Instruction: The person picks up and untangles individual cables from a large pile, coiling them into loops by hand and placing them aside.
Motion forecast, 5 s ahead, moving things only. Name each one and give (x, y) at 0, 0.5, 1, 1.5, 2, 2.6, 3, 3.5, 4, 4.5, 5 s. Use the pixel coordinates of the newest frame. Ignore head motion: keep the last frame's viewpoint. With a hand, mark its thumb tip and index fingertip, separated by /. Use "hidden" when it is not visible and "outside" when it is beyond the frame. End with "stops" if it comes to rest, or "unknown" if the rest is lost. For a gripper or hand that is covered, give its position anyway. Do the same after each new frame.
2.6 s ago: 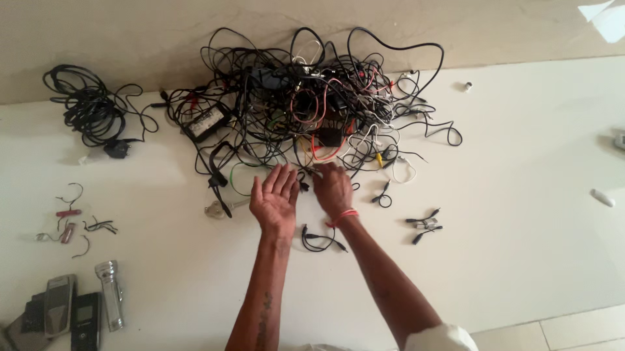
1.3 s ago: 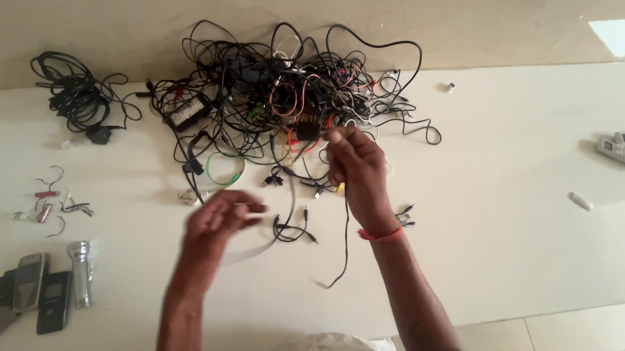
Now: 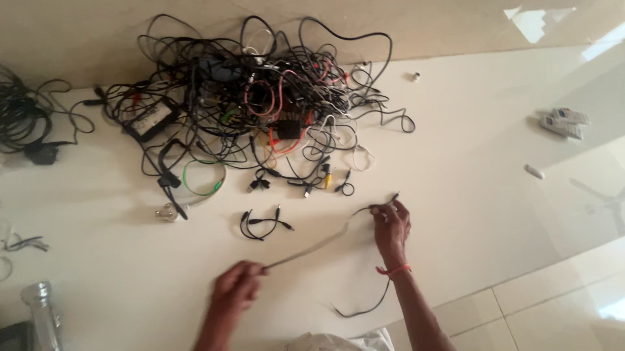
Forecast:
thin black cable: (350, 222) (330, 209) (300, 233) (264, 248) (241, 287) (250, 273) (208, 264) (223, 304) (261, 276) (264, 281) (257, 281)
short adapter lead with metal plug: (394, 200) (336, 210) (323, 212) (309, 224) stops
short leads with yellow plug: (327, 179) (335, 178) (291, 199) stops
left hand: (254, 269)/(263, 276) (259, 254)/(270, 252) (201, 256)/(211, 244) (229, 276)/(252, 263) (224, 258)/(234, 259) (235, 285)/(253, 299) (167, 270)/(181, 263) (207, 259)/(225, 256) (238, 277)/(258, 288) (260, 277)/(269, 289) (239, 274)/(250, 298)
right hand: (373, 209)/(374, 209) (357, 182)/(359, 179) (353, 210)/(352, 202) (280, 235)/(266, 237) (252, 312)/(252, 303) (263, 264)/(265, 259) (261, 291)/(247, 257) (259, 333)/(243, 317) (274, 275)/(263, 274) (276, 289)/(273, 279) (275, 282)/(260, 285)

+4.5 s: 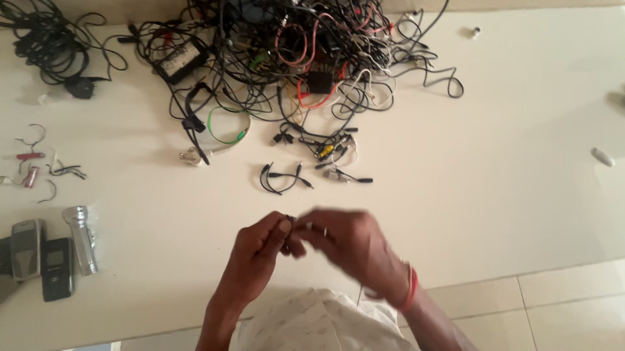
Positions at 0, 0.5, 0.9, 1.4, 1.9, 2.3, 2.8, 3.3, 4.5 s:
left hand: (286, 223)/(294, 236) (267, 217)/(276, 241) (278, 225)/(281, 238) (278, 221)/(281, 237) (285, 220)/(288, 233) (273, 215)/(275, 226) (277, 212)/(283, 231) (276, 211)/(282, 227) (272, 210)/(282, 221)
right hand: (301, 234)/(299, 225) (301, 229)/(286, 231) (299, 235)/(300, 240) (318, 236)/(317, 231) (310, 217)/(297, 214) (303, 231)/(301, 207) (320, 216)/(313, 210) (321, 227)/(306, 228) (310, 228)/(300, 220)

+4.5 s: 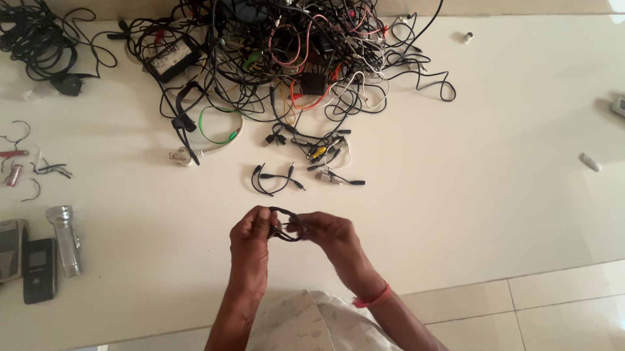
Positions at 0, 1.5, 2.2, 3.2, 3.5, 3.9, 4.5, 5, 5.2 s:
thin black cable: (284, 224) (303, 228) (300, 231) (467, 166) stops
short black splitter cable: (275, 178) (275, 178) (275, 178) (275, 178) (275, 178) (194, 192) (168, 171) stops
short adapter lead with metal plug: (337, 177) (337, 177) (337, 177) (337, 177) (310, 173) (238, 191) (234, 166) (214, 165) (214, 165)
short leads with yellow plug: (320, 152) (320, 152) (320, 152) (320, 152) (319, 146) (228, 148) (203, 131) (191, 129) (191, 129)
small black connector lead: (274, 138) (274, 138) (274, 138) (274, 138) (274, 138) (245, 137) (215, 122) stops
black cable with inline bead: (309, 136) (309, 136) (309, 136) (309, 136) (309, 136) (309, 136) (309, 136) (289, 180) (292, 169)
long thin black wire: hidden hidden hidden hidden hidden (342, 104) (342, 104) (318, 140) (315, 131)
left hand: (265, 209)/(276, 221) (280, 238)/(298, 228) (285, 230)/(286, 234) (264, 218)/(262, 209) (269, 213)/(259, 192) (249, 213)/(226, 182) (224, 172)/(205, 142) (272, 217)/(267, 190) (273, 223)/(278, 202)
right hand: (304, 228)/(294, 220) (314, 227)/(308, 237) (313, 236)/(315, 232) (399, 176)/(409, 165) (312, 168)/(331, 142) (247, 186)/(248, 160) (268, 158)/(266, 137) (301, 204)/(290, 193) (299, 198)/(294, 183)

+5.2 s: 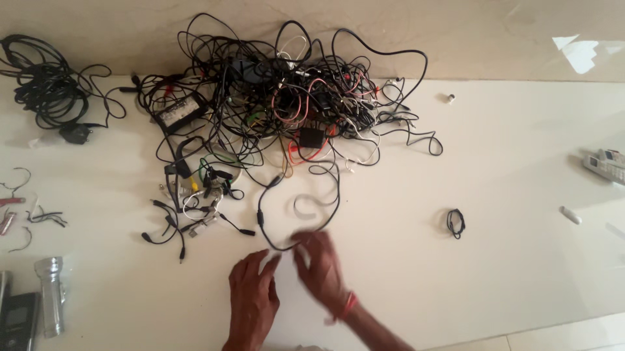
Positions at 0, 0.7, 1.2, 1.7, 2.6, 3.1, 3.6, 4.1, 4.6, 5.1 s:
white USB cable: (350, 154) (350, 149) (292, 258) (297, 259) (258, 295) (288, 285) (249, 281) (288, 287) (290, 289) (281, 287)
left hand: (269, 279)/(275, 257) (274, 274)/(278, 264) (297, 293)/(298, 278) (259, 286)/(273, 303) (255, 266)/(267, 248) (289, 298)/(307, 302) (254, 264)/(268, 260) (276, 283)/(288, 307) (282, 278)/(285, 281) (265, 268)/(273, 285)
right hand: (297, 253)/(292, 238) (345, 166)/(344, 158) (309, 288)/(306, 289) (351, 241)/(350, 235) (275, 326)/(269, 308) (305, 270)/(299, 268) (269, 329)/(266, 317) (297, 274)/(288, 275) (299, 273)/(298, 292) (297, 294)/(294, 286)

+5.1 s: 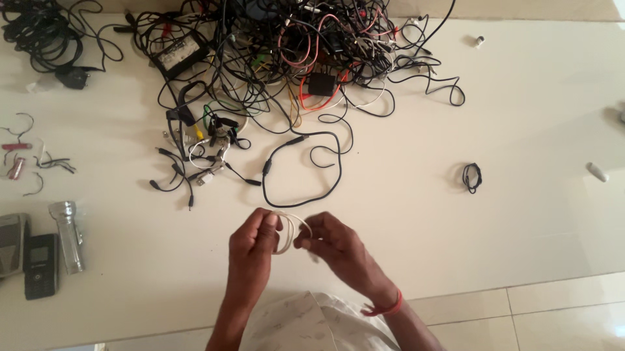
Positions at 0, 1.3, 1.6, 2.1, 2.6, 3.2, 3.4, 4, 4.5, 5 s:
white USB cable: (288, 232) (282, 218) (261, 219) (285, 222) (289, 219) (299, 226) (295, 226) (278, 218) (290, 232) (285, 240)
left hand: (273, 214)/(280, 231) (272, 215)/(272, 214) (246, 203)/(257, 212) (271, 208)/(281, 220) (275, 208)/(285, 213) (281, 213)/(292, 220) (279, 213)/(289, 222) (263, 204)/(273, 214) (271, 219)/(289, 227) (273, 243)/(280, 242)
right hand: (305, 241)/(301, 233) (305, 234)/(304, 217) (320, 232)/(313, 217) (294, 228)/(286, 223) (291, 235)/(284, 224) (307, 225)/(299, 230) (295, 235)/(289, 240) (305, 228)/(301, 218) (305, 229)/(298, 227) (297, 230)/(285, 230)

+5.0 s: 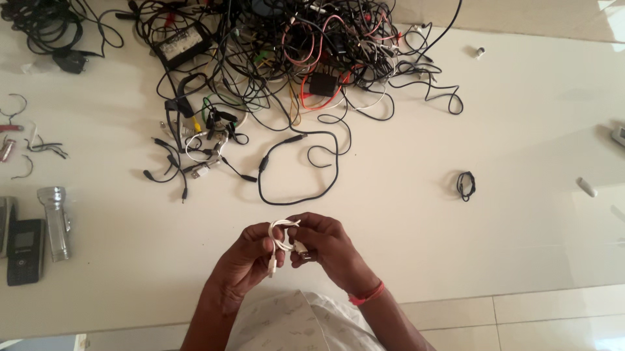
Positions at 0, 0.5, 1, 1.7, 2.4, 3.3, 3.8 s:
white USB cable: (283, 237) (278, 232) (285, 227) (285, 224) (392, 196) (515, 155) (515, 155)
left hand: (269, 240)/(276, 239) (274, 226)/(269, 232) (276, 227)/(276, 219) (274, 226)/(267, 213) (280, 232)/(276, 222) (274, 228)/(272, 222) (278, 230)/(277, 225)
right hand: (295, 227)/(283, 227) (295, 227)/(283, 225) (305, 222)/(298, 215) (300, 237)/(308, 215) (402, 198)/(399, 197) (497, 160)/(510, 159) (318, 171)/(323, 158)

